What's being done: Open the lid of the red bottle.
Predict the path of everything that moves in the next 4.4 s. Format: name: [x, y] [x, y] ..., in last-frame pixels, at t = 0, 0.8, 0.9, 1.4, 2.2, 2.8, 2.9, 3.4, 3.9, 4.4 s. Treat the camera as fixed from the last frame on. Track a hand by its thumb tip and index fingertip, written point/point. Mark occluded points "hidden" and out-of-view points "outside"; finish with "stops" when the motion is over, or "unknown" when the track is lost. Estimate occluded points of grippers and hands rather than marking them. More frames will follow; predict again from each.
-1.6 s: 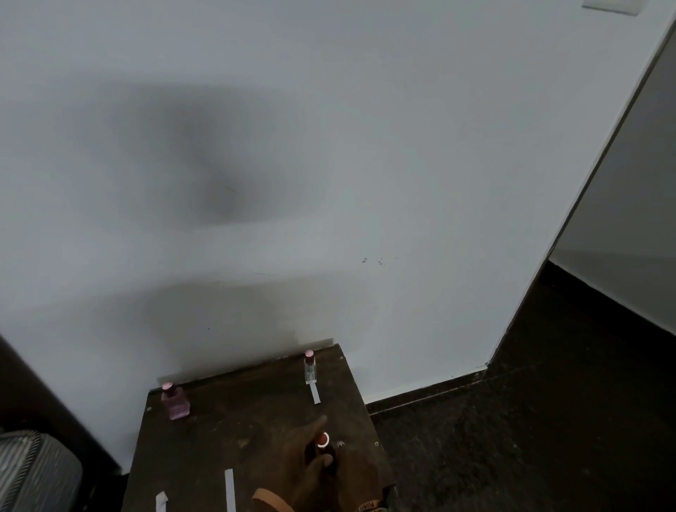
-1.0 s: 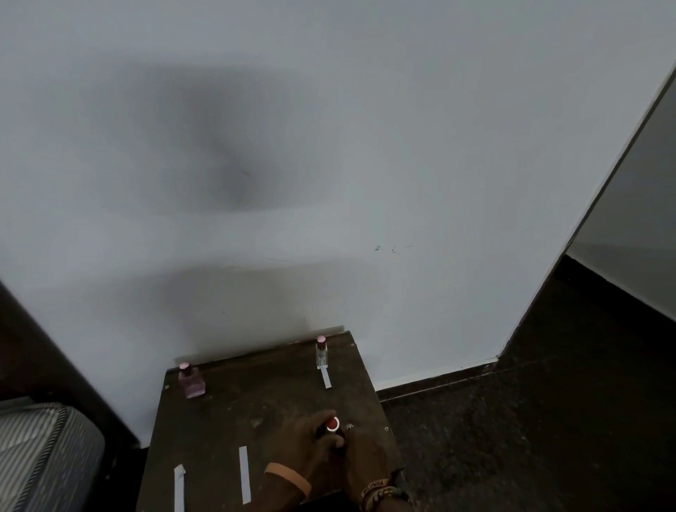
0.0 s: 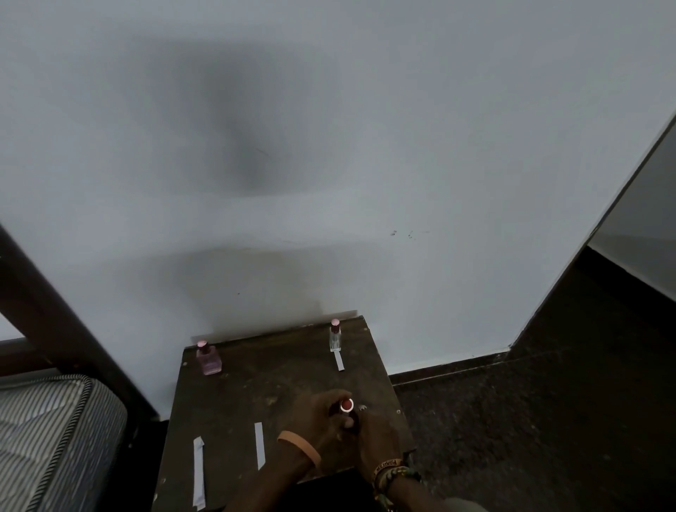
right hand: [347, 417]/[347, 414] [347, 416]/[346, 414] [347, 419]/[346, 417] [344, 422]/[346, 410] [344, 425]/[348, 418] [339, 427]/[346, 420] stops

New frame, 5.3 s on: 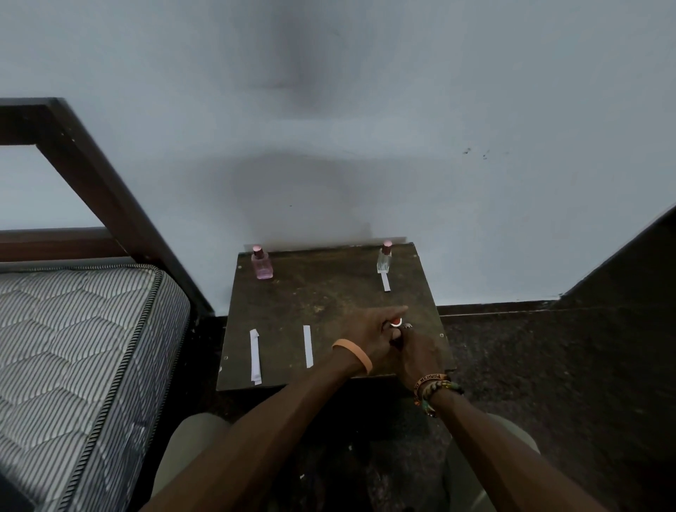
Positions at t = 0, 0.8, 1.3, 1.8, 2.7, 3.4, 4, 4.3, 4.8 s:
left hand: [396, 330]/[401, 305] [390, 330]/[398, 306] [391, 332]/[396, 311] [396, 332]/[395, 314] [393, 331]/[400, 303] [396, 329]/[396, 302] [385, 334]/[394, 307] [391, 330]/[397, 310] [385, 321]/[393, 305]
right hand: [389, 339]/[391, 336] [387, 337]/[394, 333] [380, 339]/[389, 334] [385, 339]/[388, 333] [388, 337]/[389, 334] [388, 337]/[391, 335] [380, 339]/[388, 336] [386, 340]/[397, 323] [387, 320]/[388, 315]

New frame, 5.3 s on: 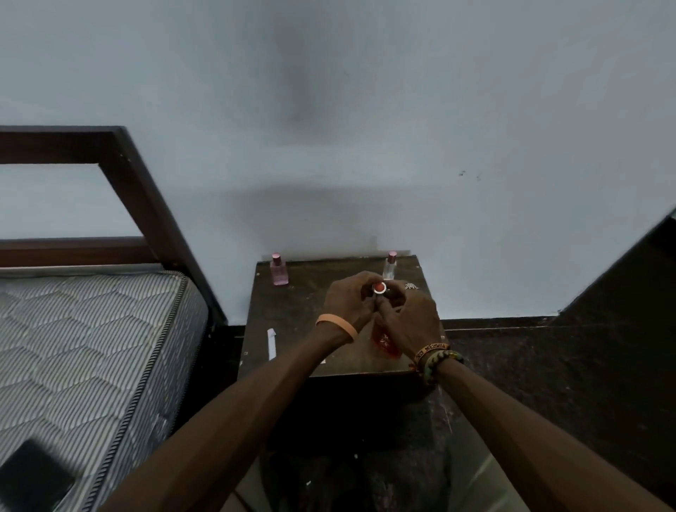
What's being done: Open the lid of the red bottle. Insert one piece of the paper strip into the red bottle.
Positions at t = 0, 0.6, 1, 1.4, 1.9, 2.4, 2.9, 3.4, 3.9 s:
round silver cap with red top: [379, 288] [298, 298] [269, 305] [264, 309] stops
white paper strip: [323, 361] [323, 361] [323, 361] [323, 361] [323, 361] [319, 345] [322, 349] [319, 326] [331, 319]
left hand: [377, 298]/[382, 280] [296, 305]/[301, 291] [269, 309]/[273, 302] [270, 316]/[268, 307] [266, 305]/[263, 288] [319, 322]/[319, 323] [319, 329]/[321, 331] [327, 307]/[324, 307] [336, 296]/[334, 298]
right hand: [380, 296]/[382, 283] [299, 303]/[301, 294] [274, 304]/[272, 302] [267, 307]/[267, 308] [309, 304]/[311, 302] [319, 328]/[328, 323] [325, 330]/[329, 321] [321, 315]/[330, 303] [332, 307]/[344, 295]

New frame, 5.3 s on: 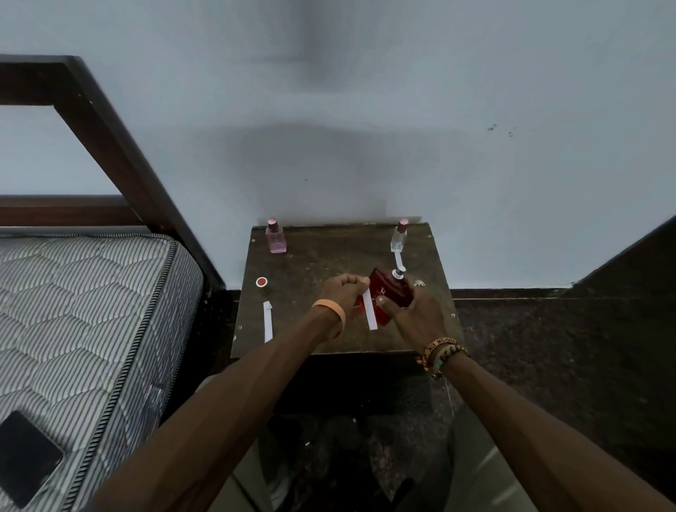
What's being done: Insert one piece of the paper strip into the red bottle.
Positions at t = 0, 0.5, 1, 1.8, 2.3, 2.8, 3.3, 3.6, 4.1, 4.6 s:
red perfume bottle: [389, 295] [393, 267] [400, 265] [368, 288] [367, 286] [356, 291] [375, 281] [381, 284] [407, 299] [411, 303]
white paper strip: [370, 308] [366, 300] [348, 267] [348, 267] [341, 271] [331, 265] [334, 281] [354, 298] [383, 311] [389, 318]
left hand: [368, 284]/[367, 287] [367, 276]/[368, 277] [341, 241]/[342, 239] [342, 238]/[343, 238] [333, 245]/[334, 244] [322, 243]/[322, 239] [330, 254]/[332, 251] [357, 271]/[357, 269] [386, 286]/[386, 287] [393, 295]/[393, 295]
right hand: [378, 298]/[393, 278] [376, 264]/[399, 235] [389, 265]/[410, 216] [366, 302]/[353, 251] [359, 304]/[355, 252] [365, 306]/[382, 302] [356, 289]/[373, 257] [364, 292]/[375, 265] [393, 302]/[404, 293] [396, 299]/[405, 293]

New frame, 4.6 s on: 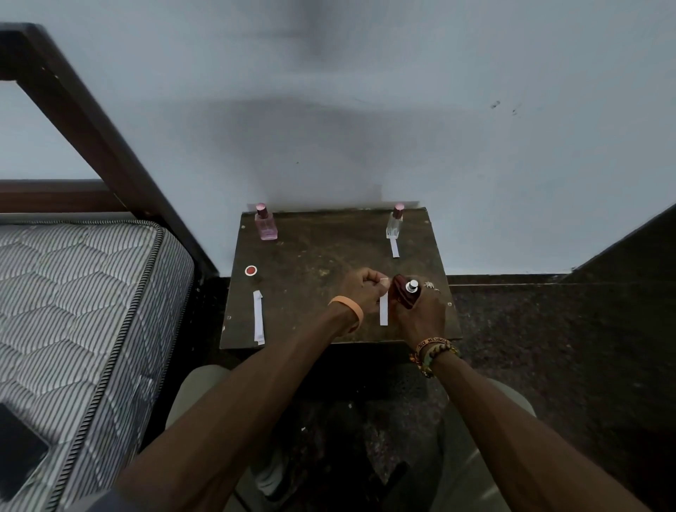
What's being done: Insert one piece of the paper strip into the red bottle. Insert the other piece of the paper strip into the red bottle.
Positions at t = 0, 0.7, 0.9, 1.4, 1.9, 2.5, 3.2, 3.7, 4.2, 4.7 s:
round silver cap with red top: [250, 271] [250, 271] [250, 271] [250, 271] [259, 267] [389, 241] [417, 281] [416, 283] [416, 290] [416, 290]
white paper strip: [383, 308] [294, 276] [250, 277] [237, 291] [255, 285] [377, 265] [404, 303] [401, 305] [395, 302] [373, 288]
left hand: [387, 284]/[387, 284] [294, 253]/[295, 250] [246, 254]/[247, 253] [230, 268]/[231, 267] [250, 262]/[250, 259] [379, 236]/[377, 237] [407, 274]/[408, 273] [403, 275]/[403, 276] [397, 273]/[398, 273] [386, 256]/[388, 255]
right hand: [390, 288]/[400, 282] [350, 253]/[355, 231] [296, 260]/[298, 244] [259, 272]/[261, 260] [262, 271]/[263, 263] [396, 249]/[386, 236] [418, 284]/[413, 271] [416, 288]/[411, 277] [419, 287]/[424, 264] [388, 255]/[387, 250]

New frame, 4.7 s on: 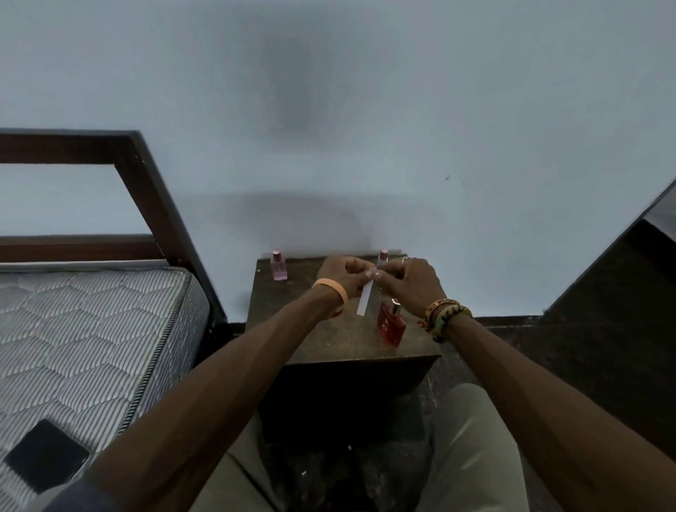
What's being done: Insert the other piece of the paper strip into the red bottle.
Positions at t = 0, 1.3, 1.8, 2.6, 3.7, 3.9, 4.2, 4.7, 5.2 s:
white paper strip: [364, 297] [373, 233] [367, 288] [353, 247] [364, 293] [373, 207] [350, 281] [356, 281] [334, 255]
left hand: [373, 275]/[374, 274] [326, 228]/[316, 219] [323, 228]/[314, 219] [321, 233]/[313, 226] [317, 236]/[311, 232] [315, 239]/[310, 233] stops
right hand: [374, 271]/[374, 270] [372, 225]/[369, 233] [364, 264]/[373, 274] [368, 230]/[367, 243] [369, 258]/[376, 268] [366, 217]/[368, 230] [364, 260]/[369, 271] [361, 251]/[366, 264] [357, 261]/[365, 273]

